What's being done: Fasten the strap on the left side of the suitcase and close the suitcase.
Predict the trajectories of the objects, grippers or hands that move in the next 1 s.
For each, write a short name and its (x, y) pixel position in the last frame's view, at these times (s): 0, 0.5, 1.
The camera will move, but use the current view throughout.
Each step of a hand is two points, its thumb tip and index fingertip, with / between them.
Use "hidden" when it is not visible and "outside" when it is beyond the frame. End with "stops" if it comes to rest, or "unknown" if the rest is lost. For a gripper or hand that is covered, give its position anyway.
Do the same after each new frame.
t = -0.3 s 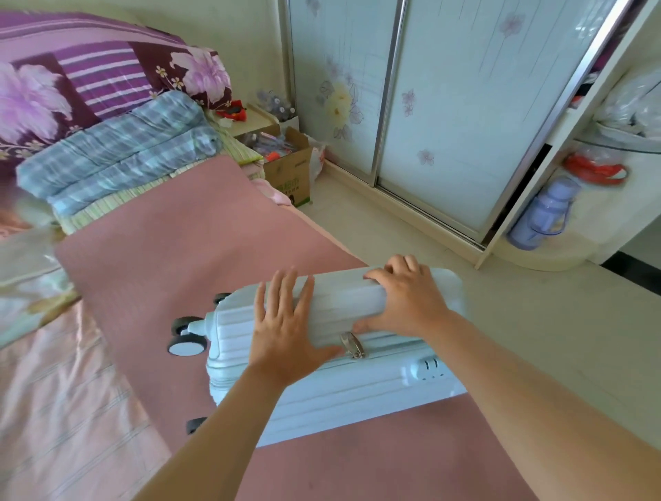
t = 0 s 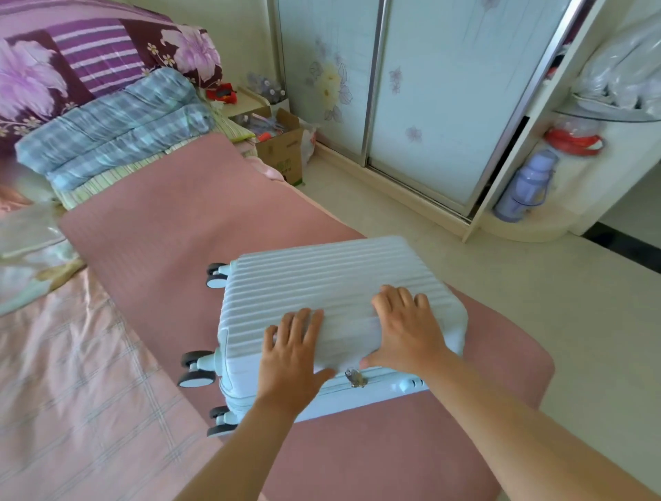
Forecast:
light blue hard-shell suitcase: (336, 315) (333, 332) (314, 330)
left hand: (337, 381)/(316, 319) (322, 402)/(297, 341) (259, 374)/(243, 314)
right hand: (363, 373)/(382, 314) (409, 318)/(426, 297) (370, 357)/(403, 342)

